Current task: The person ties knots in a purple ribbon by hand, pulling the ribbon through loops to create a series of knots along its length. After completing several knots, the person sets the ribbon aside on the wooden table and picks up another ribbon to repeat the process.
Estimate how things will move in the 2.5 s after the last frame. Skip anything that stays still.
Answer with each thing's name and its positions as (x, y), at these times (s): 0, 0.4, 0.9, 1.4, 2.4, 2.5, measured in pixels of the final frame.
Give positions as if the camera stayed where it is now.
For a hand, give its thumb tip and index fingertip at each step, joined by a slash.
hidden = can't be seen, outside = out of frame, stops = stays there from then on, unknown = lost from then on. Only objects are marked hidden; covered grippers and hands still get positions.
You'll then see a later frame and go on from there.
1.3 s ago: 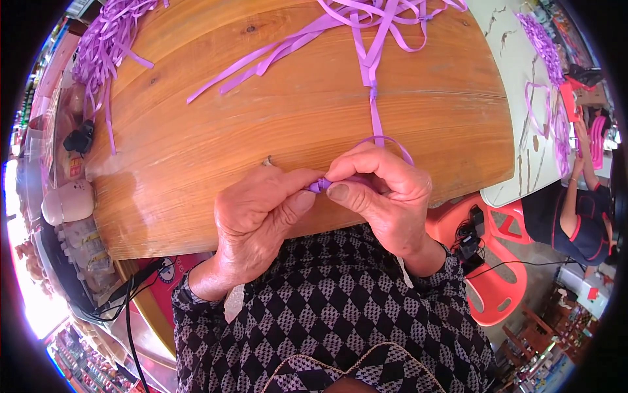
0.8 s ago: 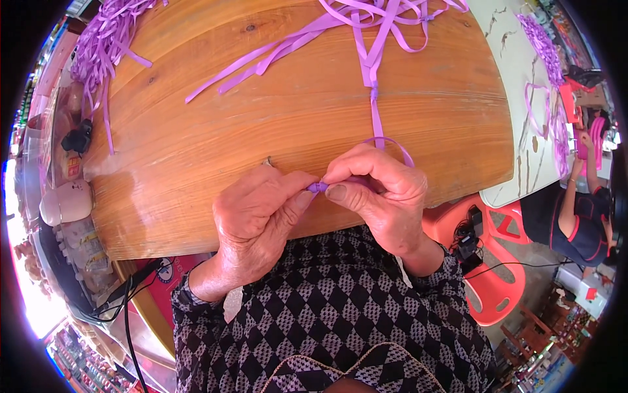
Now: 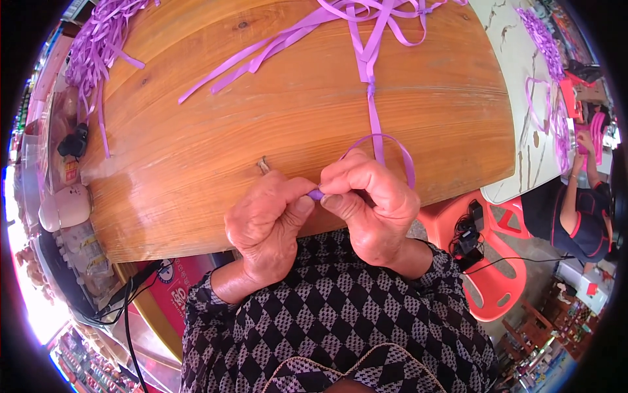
purple knotted ribbon: (316, 195) (334, 180) (583, 71) (566, 118) stops
purple knotted ribbon: (374, 112) (374, 112) (374, 112) (372, 118) (330, 201) (331, 199)
left hand: (313, 198)/(311, 189) (315, 193)/(307, 165) (273, 170)/(271, 126) (365, 203)/(382, 185) (344, 203)/(349, 183) (346, 207)/(350, 189)
right hand: (317, 197)/(328, 192) (333, 178)/(335, 168) unknown

